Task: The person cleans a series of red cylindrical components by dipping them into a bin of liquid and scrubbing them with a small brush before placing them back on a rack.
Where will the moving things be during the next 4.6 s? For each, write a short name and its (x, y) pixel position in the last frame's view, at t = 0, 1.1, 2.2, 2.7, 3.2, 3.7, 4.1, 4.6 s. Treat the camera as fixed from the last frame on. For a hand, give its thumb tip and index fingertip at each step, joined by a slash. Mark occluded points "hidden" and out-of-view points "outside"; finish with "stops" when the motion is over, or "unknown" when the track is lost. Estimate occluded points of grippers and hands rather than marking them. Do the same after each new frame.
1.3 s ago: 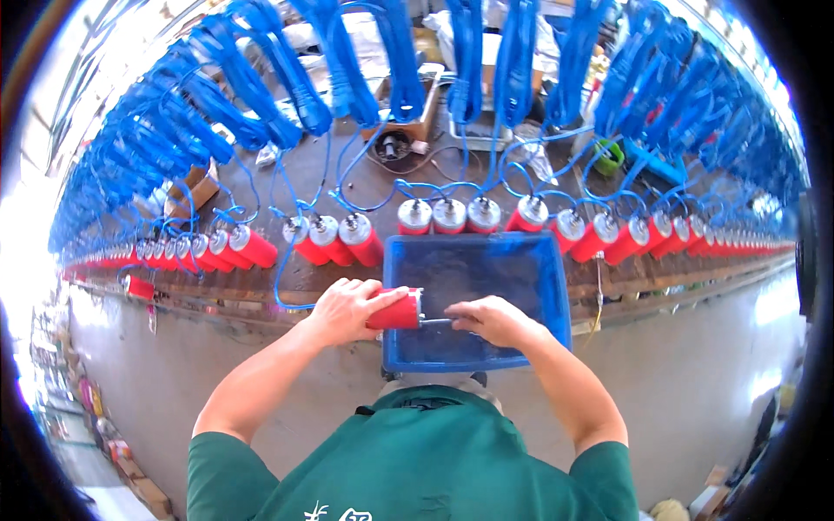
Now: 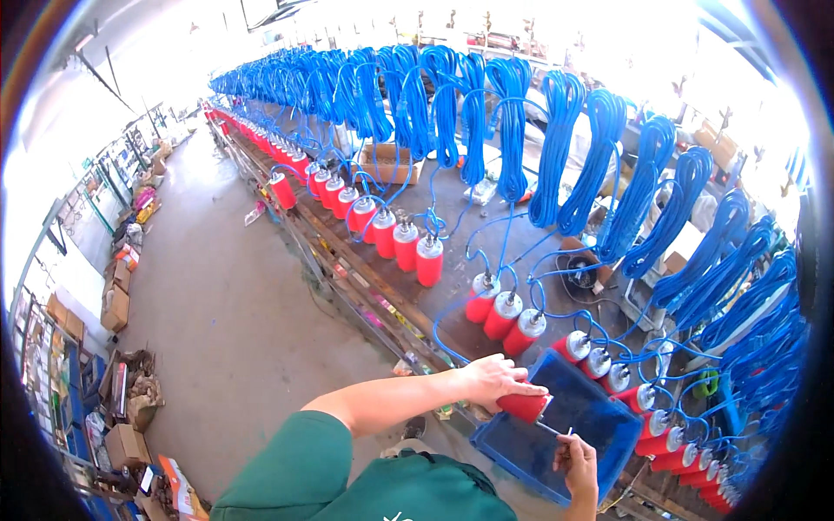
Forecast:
red cylinder with silver cap and blue cable: (521, 402) (516, 398) (516, 401) (514, 399) (507, 395) (511, 387) (436, 288) (452, 288)
metal T-handle socket wrench: (555, 432) (541, 429) (530, 429) (560, 414) (544, 420) (549, 430) (560, 454) (572, 466)
left hand: (497, 409)/(548, 389) (493, 406)/(540, 391) (490, 405)/(541, 393) (489, 403)/(540, 393) (474, 383)/(456, 365) (512, 391)/(508, 353) (443, 290)/(434, 258) (462, 293)/(452, 266)
right hand: (565, 444)/(562, 435) (552, 443)/(556, 436) (530, 443)/(536, 437) (544, 409)/(548, 415) (526, 415)/(529, 407) (531, 427)/(540, 412) (547, 447)/(552, 440) (561, 456)/(565, 452)

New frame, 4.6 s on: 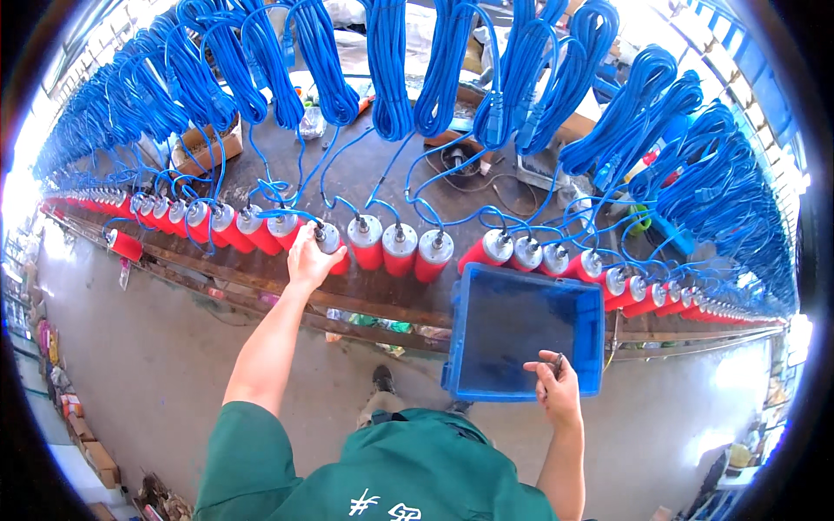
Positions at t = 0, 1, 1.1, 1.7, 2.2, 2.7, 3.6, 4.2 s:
red cylinder with silver cap and blue cable: (331, 249) (323, 233) stops
red cylinder with silver cap and blue cable: (366, 242) (366, 242) (366, 242) (368, 269) (392, 326) (442, 339) stops
metal T-handle socket wrench: (558, 366) (547, 357) (540, 357) (543, 367) (542, 371) (530, 372) (506, 342) (502, 340)
left hand: (344, 247)/(318, 224) (375, 263)/(346, 227) (380, 254)/(350, 214) (381, 280)/(354, 255) (358, 321)/(356, 305) (402, 317)/(412, 318) (405, 315)/(415, 317) (409, 315)/(417, 317)
right hand: (542, 362)/(542, 354) (533, 360)/(536, 358) (528, 359)/(530, 358) (530, 370)/(529, 367) (537, 381)/(537, 364) (533, 382)/(532, 372) (512, 347)/(513, 338) (523, 332)/(515, 325)

